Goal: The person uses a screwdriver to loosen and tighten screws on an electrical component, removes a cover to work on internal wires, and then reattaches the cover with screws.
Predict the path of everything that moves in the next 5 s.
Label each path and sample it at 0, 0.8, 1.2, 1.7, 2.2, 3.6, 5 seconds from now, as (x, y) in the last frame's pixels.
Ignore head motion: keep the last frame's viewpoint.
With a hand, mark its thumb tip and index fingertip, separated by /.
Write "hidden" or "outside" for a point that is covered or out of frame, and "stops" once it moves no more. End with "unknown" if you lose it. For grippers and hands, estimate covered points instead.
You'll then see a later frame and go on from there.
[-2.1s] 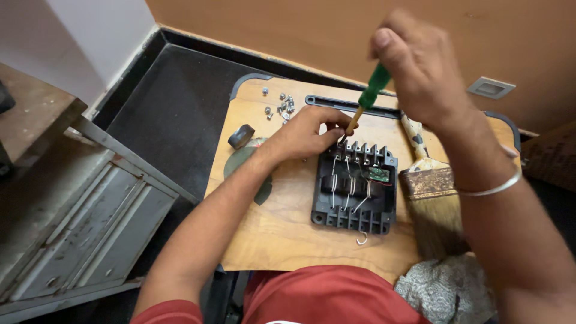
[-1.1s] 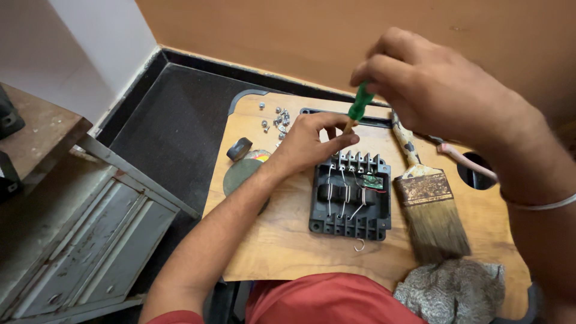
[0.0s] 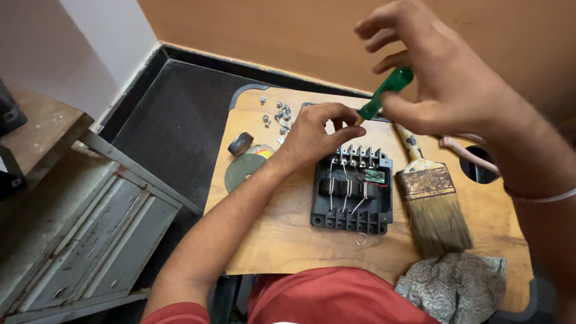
green-handled screwdriver: (369, 110) (356, 104) (360, 106) (364, 107) (370, 96) (411, 133) (377, 156)
left hand: (363, 133)/(356, 122) (364, 123)/(364, 112) (362, 124)/(361, 110) (339, 153)/(335, 143) (339, 138)/(337, 136) (345, 147)/(353, 141) (345, 151)/(354, 144)
right hand: (374, 91)/(361, 26) (362, 85)/(352, 58) (369, 91)/(364, 70) (367, 101)/(367, 69) (374, 85)/(382, 59) (424, 120)/(450, 93) (383, 144)/(388, 136)

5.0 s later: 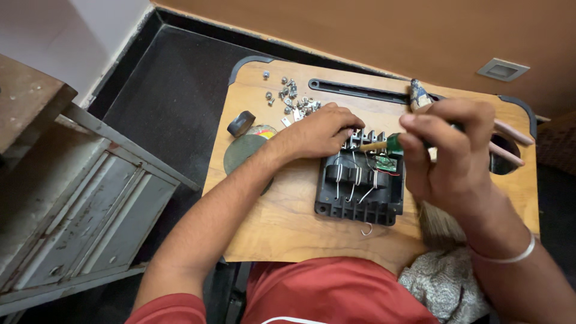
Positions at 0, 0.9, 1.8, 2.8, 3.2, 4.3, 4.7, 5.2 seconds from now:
green-handled screwdriver: (394, 143) (412, 126) (390, 148) (468, 117) (457, 123) (412, 142) (406, 145) (393, 148)
left hand: (351, 134)/(360, 127) (350, 135)/(361, 127) (351, 132)/(362, 124) (335, 109)/(342, 106) (348, 113)/(352, 111) (375, 119)/(364, 126) (372, 123)/(370, 125) (364, 128)/(371, 126)
right hand: (401, 130)/(410, 121) (436, 96)/(456, 85) (407, 141)/(431, 139) (540, 91)/(551, 86) (516, 89)/(540, 89) (445, 125)/(471, 119) (434, 134)/(461, 129) (412, 146)/(446, 147)

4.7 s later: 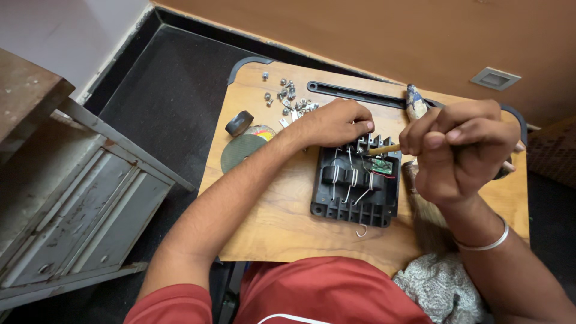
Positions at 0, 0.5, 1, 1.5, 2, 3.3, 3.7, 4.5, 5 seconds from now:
green-handled screwdriver: (405, 147) (392, 150) (400, 148) (385, 155) (413, 145) (424, 138) (422, 138) (459, 131) (437, 139)
small metal terminal plate: hidden hidden hidden (367, 141) (367, 141) (371, 142) (372, 140) (320, 124) hidden
left hand: (370, 126)/(367, 128) (362, 130)/(368, 129) (363, 131)/(368, 131) (366, 131)/(368, 130) (355, 133)/(350, 131) (372, 132)/(376, 132) (372, 133)/(375, 133) (321, 112)/(329, 114) (385, 128)/(387, 129)
right hand: (432, 136)/(459, 132) (411, 148)/(443, 149) (427, 137)/(453, 137) (398, 158)/(426, 169) (443, 139)/(475, 139) (457, 110)/(486, 108) (456, 113)/(482, 116) (524, 106)/(537, 107) (474, 105)/(506, 105)

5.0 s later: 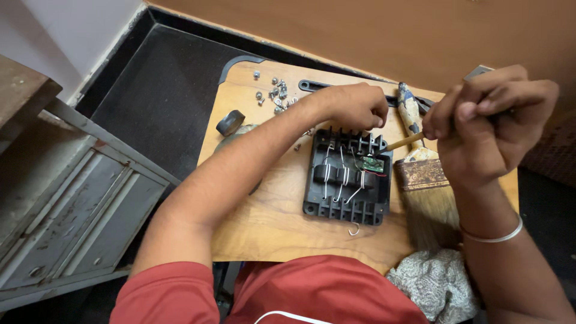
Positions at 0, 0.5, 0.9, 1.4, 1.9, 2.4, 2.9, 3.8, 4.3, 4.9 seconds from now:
green-handled screwdriver: (427, 134) (424, 133) (424, 135) (469, 126) (415, 128) (374, 124) (371, 130) (429, 137) (484, 141) (482, 165)
small metal terminal plate: (374, 142) (376, 140) (375, 139) (324, 106) hidden hidden hidden hidden hidden hidden
small metal terminal plate: (334, 138) (334, 138) (334, 138) (334, 138) (334, 138) (337, 134) (337, 133) (312, 101) hidden hidden
left hand: (378, 124)/(380, 124) (377, 130)/(381, 131) (377, 132)/(381, 133) (329, 88)/(339, 90) (339, 111)/(342, 108) (344, 123)/(348, 120) (344, 123)/(349, 120) (310, 84)/(323, 86) (341, 126)/(340, 115) (345, 229)/(391, 155)
right hand: (463, 99)/(493, 99) (460, 98)/(489, 99) (462, 107)/(490, 112) (542, 97)/(534, 115) (473, 96)/(497, 97) (401, 97)/(428, 95) (399, 101)/(423, 101) (502, 131)/(498, 139) outside/(542, 145) (517, 117)/(536, 105)

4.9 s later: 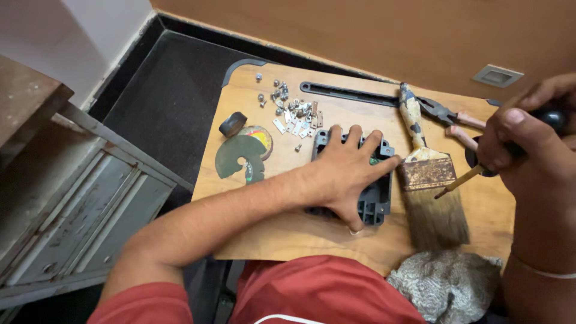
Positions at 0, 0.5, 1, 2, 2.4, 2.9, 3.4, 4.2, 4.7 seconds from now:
green-handled screwdriver: (484, 167) (468, 143) (487, 166) (467, 147) (467, 117) (434, 110) (436, 111) (470, 103) (466, 109)
black electrical component box: (351, 177) (363, 136) (356, 144) (359, 163) stops
left hand: (350, 231)/(395, 158) (356, 163)/(366, 79) (309, 111)/(359, 113) (340, 148)/(332, 118) (336, 148)/(329, 116) (335, 147)/(329, 117) (334, 148)/(330, 117) (358, 148)/(357, 144) (331, 157)/(315, 141)
right hand: (518, 119)/(536, 106) (424, 195)/(447, 80) (370, 206)/(386, 97) (385, 207)/(368, 120) (541, 65)/(504, 103) (524, 41)/(498, 87) (529, 44)/(500, 90) (555, 54)/(547, 81) (559, 59)/(540, 85)

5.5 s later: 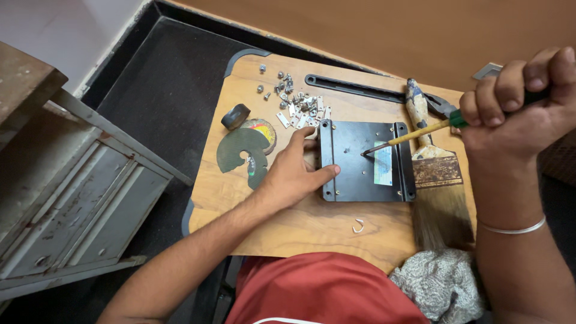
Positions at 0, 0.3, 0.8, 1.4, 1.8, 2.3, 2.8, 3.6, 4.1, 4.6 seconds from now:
green-handled screwdriver: (456, 119) (456, 119) (442, 115) (418, 132) (420, 131) (421, 115) (424, 127) (427, 127) (443, 132) (468, 165)
black electrical component box: (367, 161) (367, 161) (368, 163) (366, 165) (365, 164) (367, 166) (366, 166) (367, 166) (367, 171) (365, 115)
left hand: (338, 169)/(310, 123) (333, 171)/(312, 134) (344, 158)/(337, 135) (341, 144)/(325, 136) (342, 143)/(326, 137) (344, 145)/(327, 137) (343, 146)/(327, 138) (342, 145)/(326, 136) (344, 150)/(332, 136) (347, 133)/(326, 91)
right hand: (568, 62)/(528, 104) (570, 63)/(527, 105) (558, 40)/(511, 103) (500, 61)/(474, 107) (502, 75)/(494, 108) (450, 57)/(480, 68) (458, 127)/(470, 101) (465, 134)/(451, 119) (466, 124)/(489, 108) (480, 180)/(481, 159)

